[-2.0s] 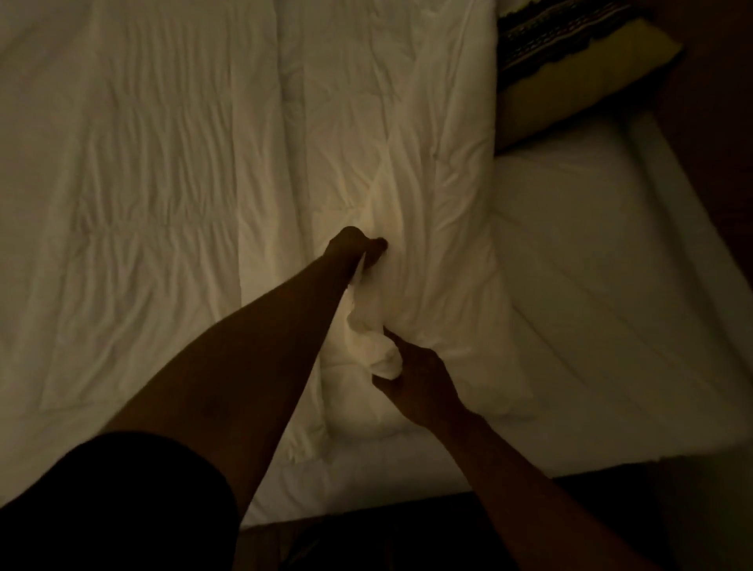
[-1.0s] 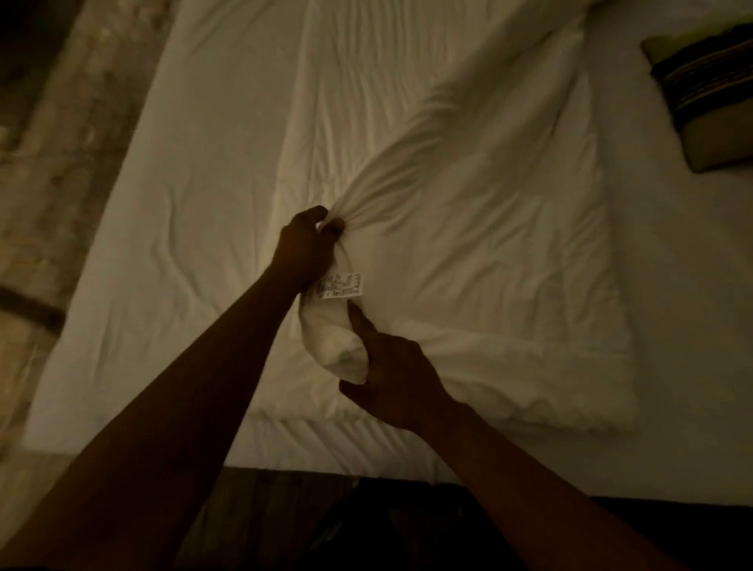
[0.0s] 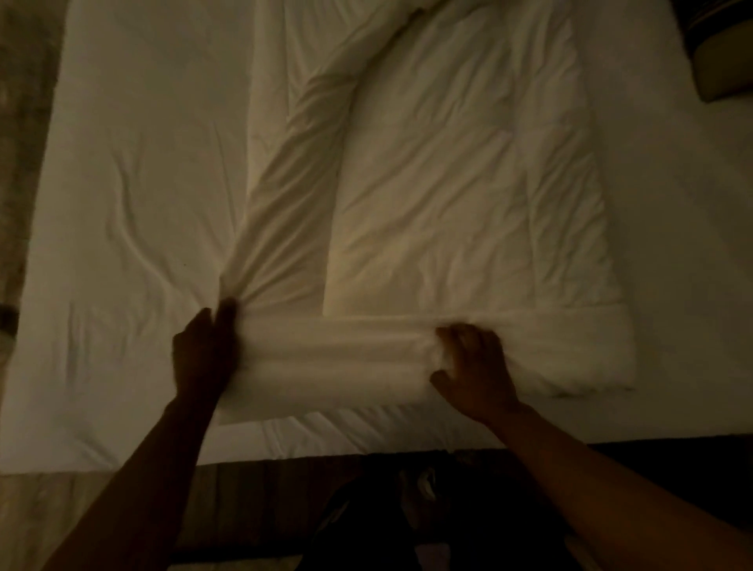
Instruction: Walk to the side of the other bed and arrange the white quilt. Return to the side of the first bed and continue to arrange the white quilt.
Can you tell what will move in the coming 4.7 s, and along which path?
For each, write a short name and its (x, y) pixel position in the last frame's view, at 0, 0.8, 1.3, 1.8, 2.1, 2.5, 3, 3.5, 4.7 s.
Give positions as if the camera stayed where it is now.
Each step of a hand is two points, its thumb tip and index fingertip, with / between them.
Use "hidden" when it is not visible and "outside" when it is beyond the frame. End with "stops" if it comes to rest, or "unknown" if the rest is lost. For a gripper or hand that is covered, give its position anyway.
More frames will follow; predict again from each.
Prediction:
white quilt: (424, 194) (436, 175) (409, 100) (388, 120) (386, 112) (403, 117) (432, 189) (459, 192) (248, 364)
left hand: (219, 299)/(207, 324) (270, 251)/(228, 253) (321, 107)/(284, 107) (250, 112)/(243, 133) (254, 129)/(242, 148) (316, 265)/(302, 226) (330, 337)/(307, 302) (342, 376)/(309, 357) outside
right hand: (436, 377)/(445, 338) (438, 271)/(438, 275) (352, 68)/(367, 78) (254, 53)/(273, 36) (276, 126)/(278, 101) (365, 208)/(365, 182) (518, 325)/(539, 297) (547, 380)/(560, 378) (194, 565)/(209, 566)

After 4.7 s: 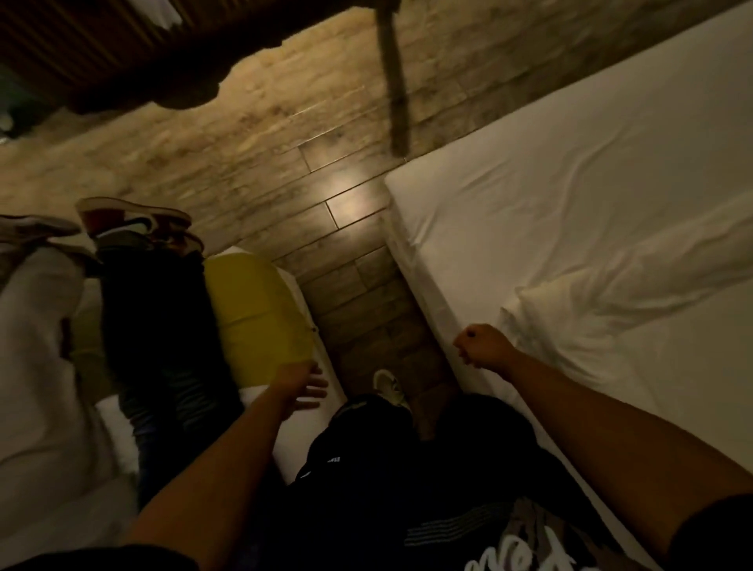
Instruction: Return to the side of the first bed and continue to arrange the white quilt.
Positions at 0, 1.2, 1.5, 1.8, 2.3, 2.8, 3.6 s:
left hand: (318, 366)/(322, 376) (235, 97)/(239, 112) outside/(292, 4) outside outside outside outside
right hand: (456, 340)/(459, 349) (333, 53)/(331, 64) (387, 72)/(383, 74) (438, 47)/(436, 52) outside outside outside

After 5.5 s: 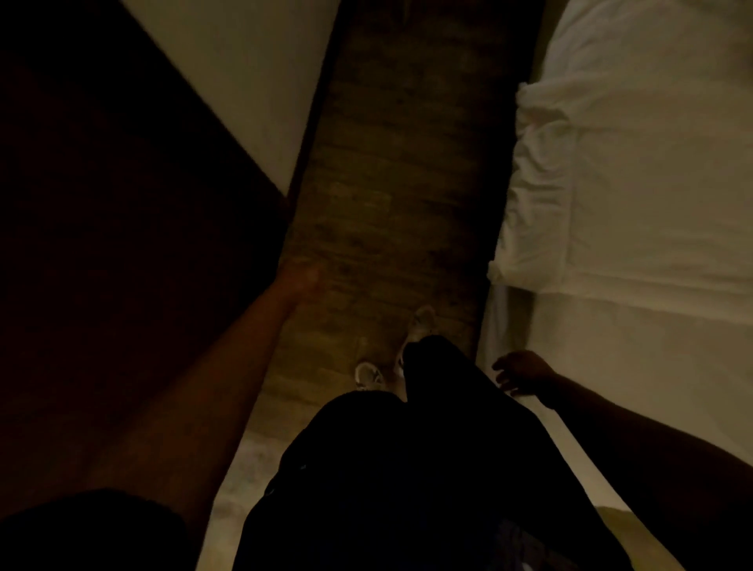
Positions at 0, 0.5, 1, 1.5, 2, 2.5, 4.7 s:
white quilt: (641, 171) (641, 171) (641, 171) (641, 171) (641, 171) (641, 171) (708, 191)
right hand: (505, 360)/(502, 371) (514, 166)/(507, 181) (543, 21)/(533, 30) (570, 63)/(563, 63) outside outside (597, 161)/(605, 167)

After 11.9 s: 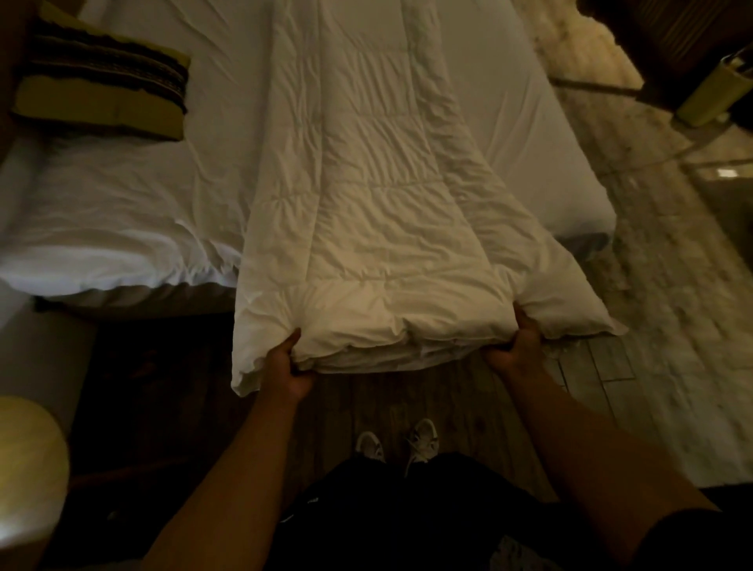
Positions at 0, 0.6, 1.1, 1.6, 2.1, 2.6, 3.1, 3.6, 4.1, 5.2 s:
white quilt: (382, 194) (399, 230) (395, 213) (392, 196) (369, 144) (373, 106) (372, 85) (355, 75) (360, 60) (367, 112)
left hand: (304, 332)/(313, 322) (321, 405)/(321, 402) unknown
right hand: (492, 311)/(497, 300) (523, 381)/(518, 372) unknown

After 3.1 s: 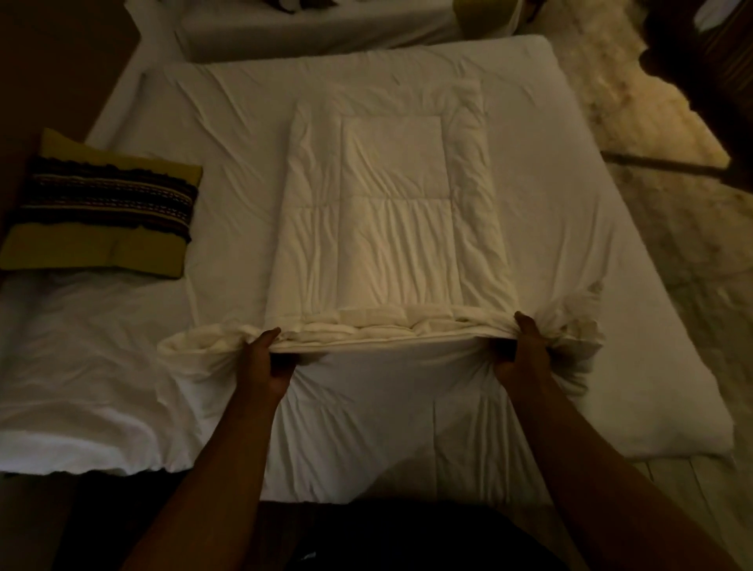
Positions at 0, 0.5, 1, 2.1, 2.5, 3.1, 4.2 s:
white quilt: (394, 300) (374, 273) (383, 231) (392, 255) (395, 266) (395, 277) (394, 301)
left hand: (279, 329)/(282, 322) (286, 255)/(286, 252) (304, 200)/(309, 200) (375, 262)/(365, 241) (371, 267)/(364, 248) (370, 259)/(359, 237) (385, 321)/(377, 296)
right hand: (512, 308)/(519, 315) (498, 233)/(510, 249) (482, 186)/(493, 201) (450, 260)/(450, 240) (444, 267)/(445, 249) (444, 266)/(449, 244) (455, 316)/(462, 295)

